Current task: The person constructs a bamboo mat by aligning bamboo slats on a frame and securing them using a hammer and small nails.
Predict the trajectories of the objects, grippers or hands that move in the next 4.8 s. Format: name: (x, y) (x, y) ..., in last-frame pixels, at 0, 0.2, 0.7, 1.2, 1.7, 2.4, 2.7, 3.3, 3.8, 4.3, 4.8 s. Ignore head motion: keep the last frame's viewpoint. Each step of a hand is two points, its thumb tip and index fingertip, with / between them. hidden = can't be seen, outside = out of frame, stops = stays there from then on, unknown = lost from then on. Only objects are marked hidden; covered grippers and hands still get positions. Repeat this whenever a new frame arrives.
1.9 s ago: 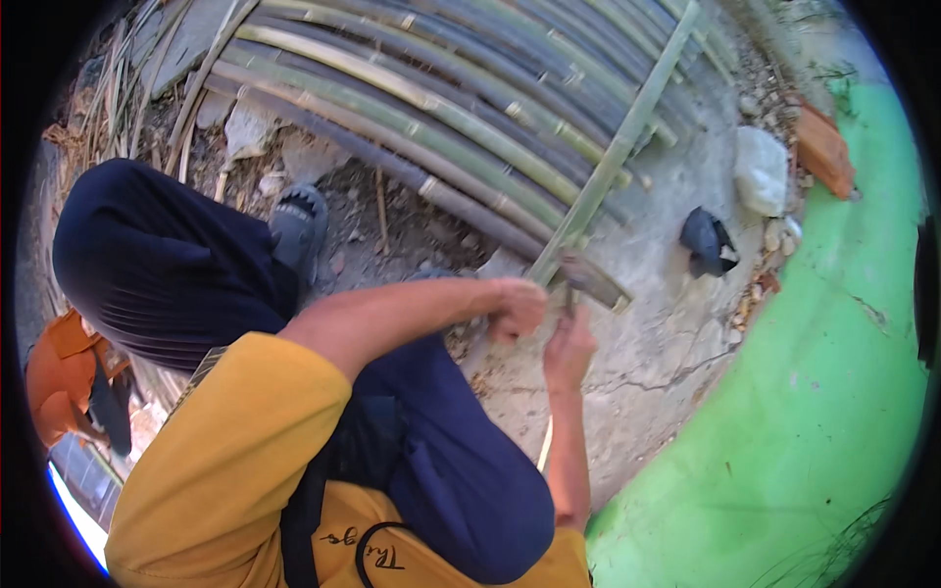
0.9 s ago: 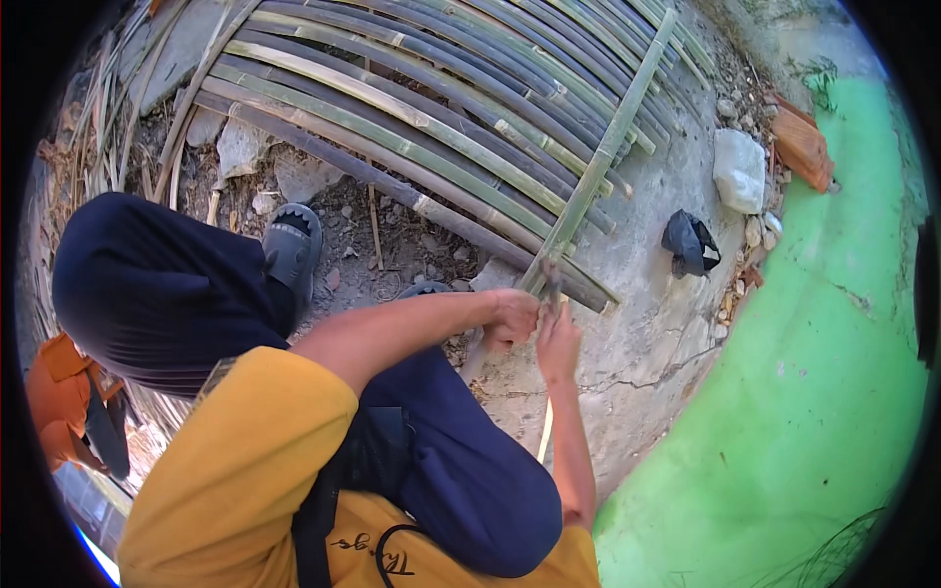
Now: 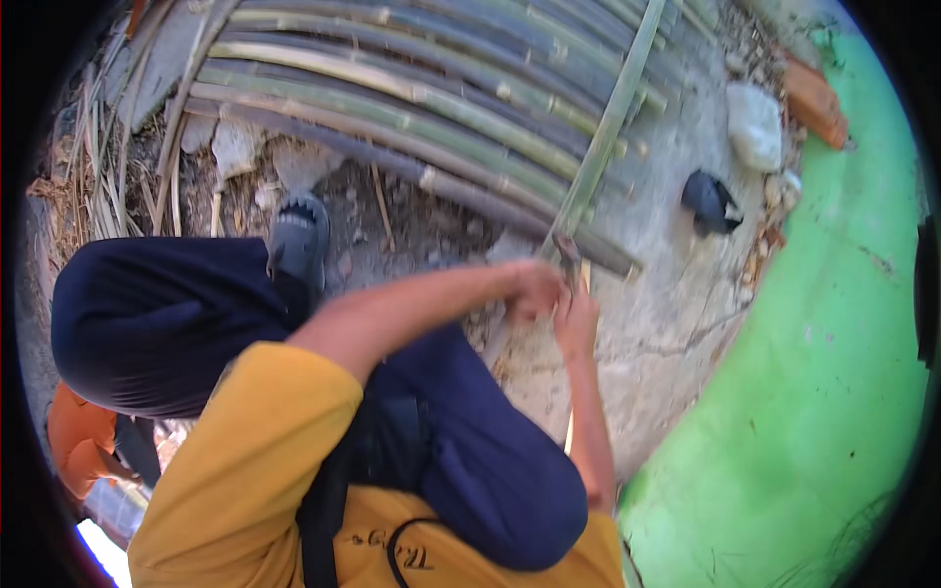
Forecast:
hammer with teal handle: (570, 270) (629, 333) (547, 354) stops
bamboo slat mat: (448, 96) (421, 82) (442, 12) stops
left hand: (525, 334)/(523, 320) (513, 306)/(512, 288) (507, 218)/(528, 171) (430, 104)/(451, 78) (265, 159)/(269, 161) (223, 162)/(232, 175) (231, 90)/(214, 70) (318, 74)/(308, 24) (215, 91)/(217, 91) (193, 141)/(205, 142) (208, 125)/(211, 127)
right hand: (572, 283)/(576, 279) (624, 311)/(604, 318) (538, 345)/(539, 352) (526, 276)/(516, 277) (518, 279)/(506, 278) (570, 266)/(574, 270) (584, 201)/(611, 189) (531, 169)/(568, 145) (565, 256)/(582, 256) (512, 301)/(515, 306) (508, 326)/(512, 323)

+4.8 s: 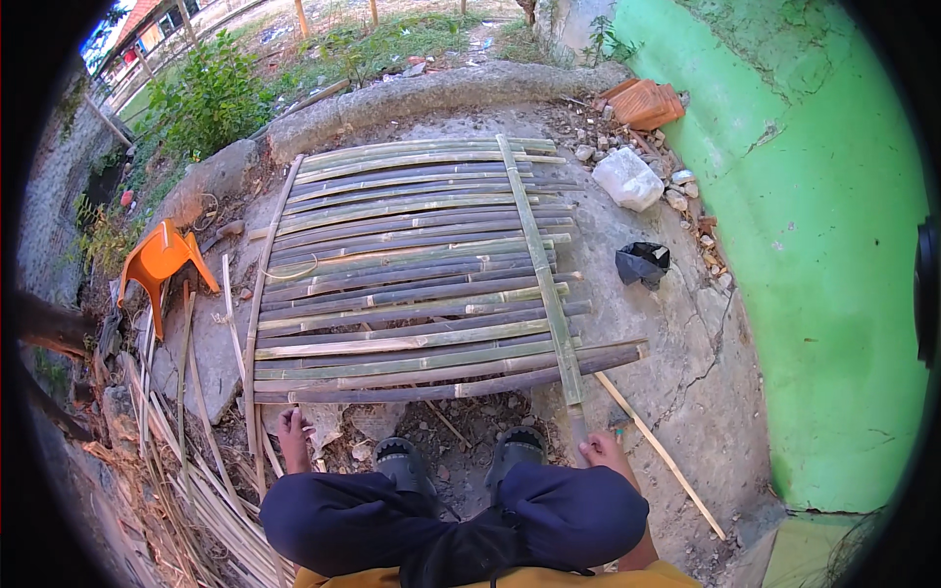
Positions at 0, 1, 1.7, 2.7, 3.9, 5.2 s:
left hand: (296, 406)/(298, 407) (383, 365)/(365, 337) (387, 365)/(370, 336) unknown
right hand: (582, 442)/(584, 439) (522, 240)/(536, 226) (559, 233)/(558, 244) (538, 250)/(535, 258) (538, 251)/(538, 259) (588, 337)/(593, 337)

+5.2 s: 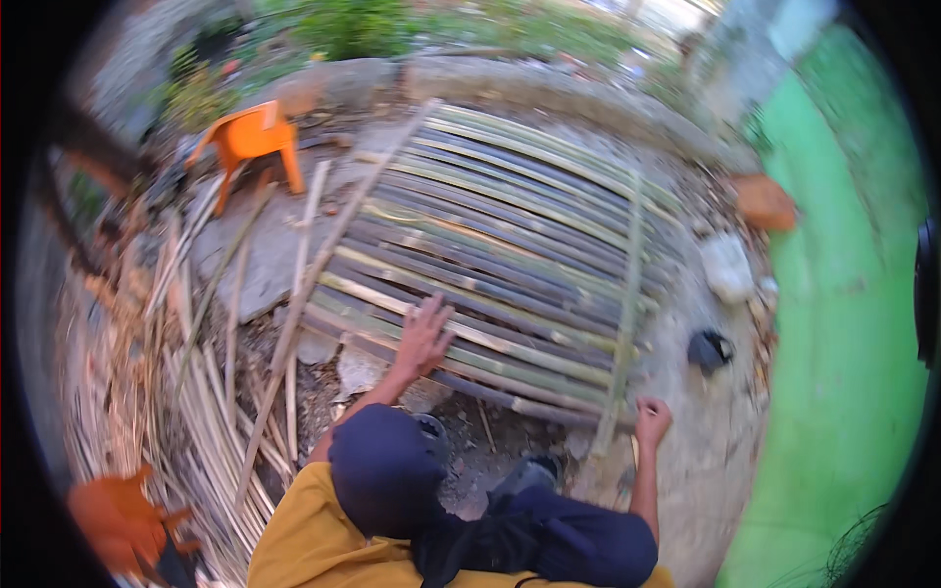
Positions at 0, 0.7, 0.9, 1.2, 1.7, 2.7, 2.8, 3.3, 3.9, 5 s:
hammer with teal handle: hidden hidden (618, 486) (613, 494) (626, 486) (652, 464) (659, 467) (634, 459) (619, 448) (702, 448)
bamboo slat mat: (497, 265) (497, 265) (497, 265) (497, 265) (497, 265) (504, 256) (507, 252) (495, 250) (482, 250) (504, 222)
left hand: (447, 329)/(444, 304) (366, 345)/(365, 333) (357, 359)/(356, 347) (359, 363)/(363, 350) (378, 358)/(389, 365) (339, 349)/(355, 350) (330, 336)/(350, 338) (324, 357)/(313, 349) (298, 385)/(280, 371) (224, 342)/(204, 330)
right hand: (636, 393)/(640, 395) (610, 475)/(614, 466) (621, 480)/(630, 478) (608, 494)/(618, 495) (624, 482)/(625, 486) (641, 452)/(639, 459) (635, 458)/(651, 459) (606, 463)/(624, 456) (597, 455)/(614, 451) (681, 451)/(709, 432)

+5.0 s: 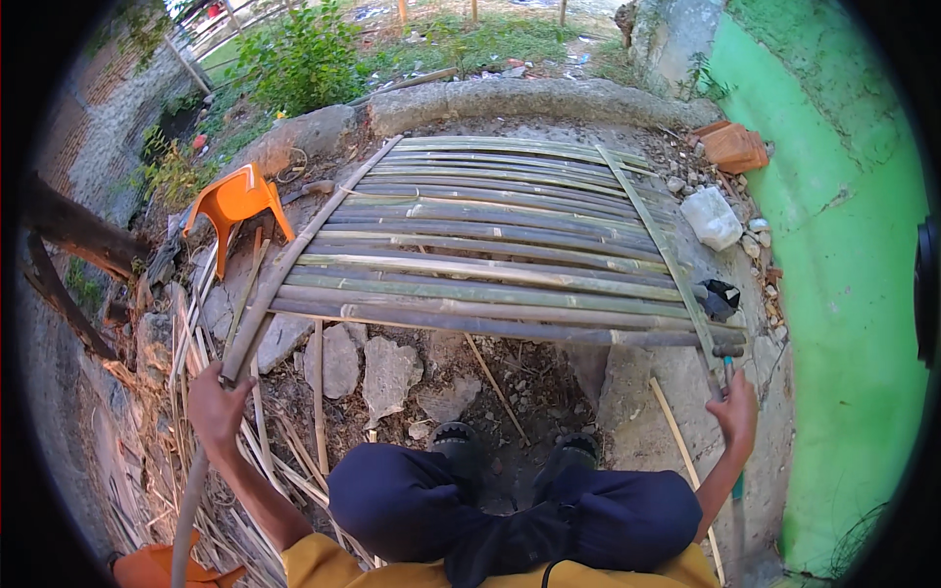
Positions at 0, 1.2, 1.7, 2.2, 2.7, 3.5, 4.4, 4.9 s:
hammer with teal handle: (731, 394) (810, 297) (689, 427) (653, 435) (669, 429) (672, 380) (664, 364) (660, 355)
bamboo slat mat: (493, 228) (491, 176) (497, 246) (496, 258) stops
left hand: (250, 380)/(230, 373) (172, 279)/(157, 256) (313, 411)/(301, 419) (324, 415)/(318, 425) (366, 370)/(339, 348) unknown
right hand: (711, 402)/(733, 377) (801, 303)/(802, 272) (682, 418)/(690, 405) (646, 429)/(656, 419) (663, 423)/(673, 420) (665, 374)/(668, 371) (663, 378)/(673, 373) (663, 321)/(663, 329)

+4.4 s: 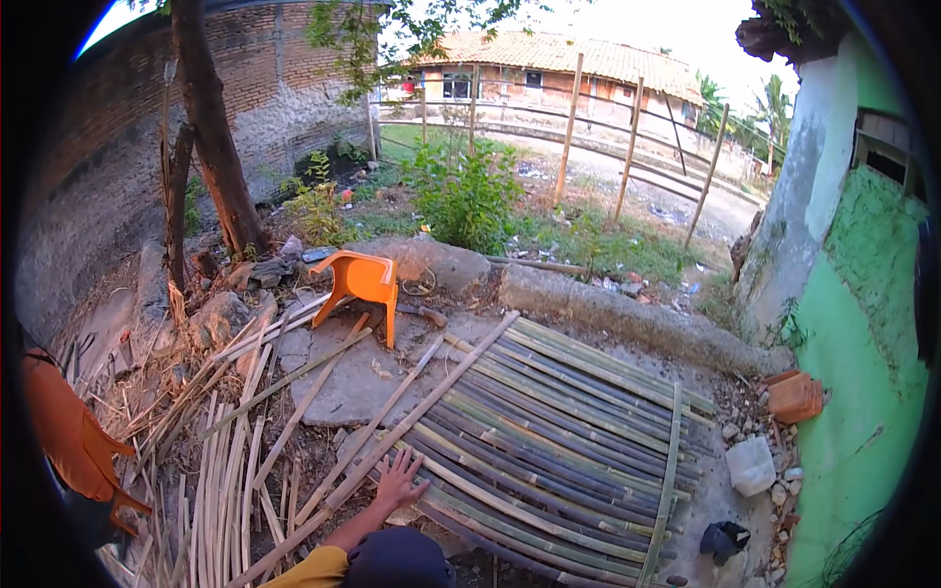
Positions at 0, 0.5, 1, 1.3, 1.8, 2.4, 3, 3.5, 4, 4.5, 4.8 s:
hammer with teal handle: (658, 582) (658, 575) (663, 551) (668, 543) (676, 566) (666, 584) (670, 585) outside (668, 586) (673, 546) (676, 540)
bamboo slat mat: (551, 441) (551, 441) (551, 441) (551, 441) (551, 441) (566, 453) (564, 457) (546, 464) (567, 470) stops
right hand: outside (675, 546)/(671, 553) (672, 518)/(667, 532) (675, 509)/(673, 522) (675, 551)/(678, 559) (675, 555)/(672, 562) (670, 560)/(668, 567) outside (679, 564)/(672, 571) (687, 523)/(681, 531) (691, 515)/(680, 519)

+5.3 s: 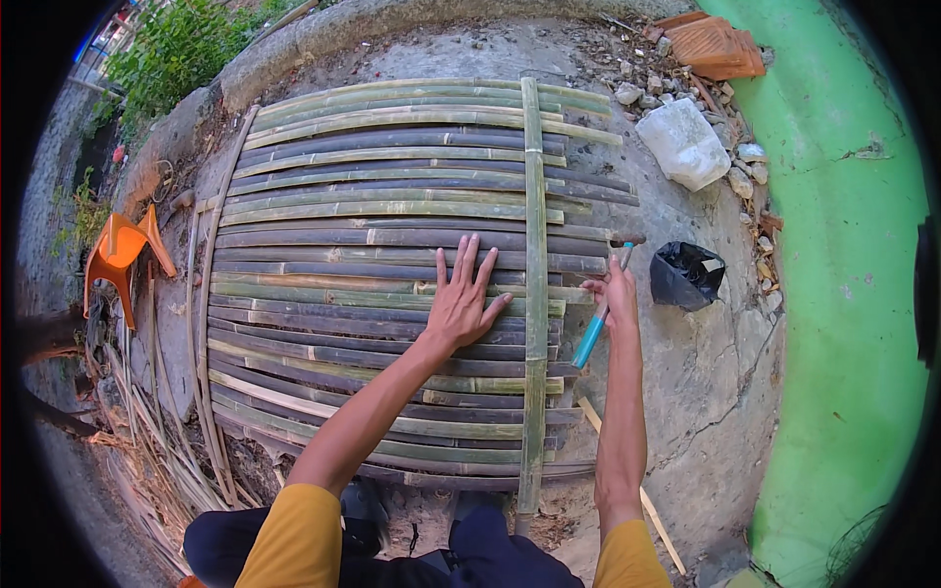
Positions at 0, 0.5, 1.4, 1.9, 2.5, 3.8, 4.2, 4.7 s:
hammer with teal handle: (607, 297) (605, 298) (637, 335) (618, 364) (636, 417) (649, 409) stops
bamboo slat mat: (382, 276) (382, 276) (384, 299) (388, 306) (395, 318) stops
left hand: (507, 290)/(492, 243) (489, 309)/(478, 265) (331, 431)/(336, 385) (474, 453)/(495, 409) (557, 421)/(548, 347) (556, 419)/(544, 348) (523, 391)/(526, 368) (512, 398)/(514, 377)
right hand: (614, 251)/(600, 254) (615, 252)/(602, 252) (659, 279)/(645, 275) (641, 320)/(627, 316) (642, 387)/(633, 390) (692, 265)/(690, 259) (678, 270)/(681, 268) (721, 271)/(724, 270)

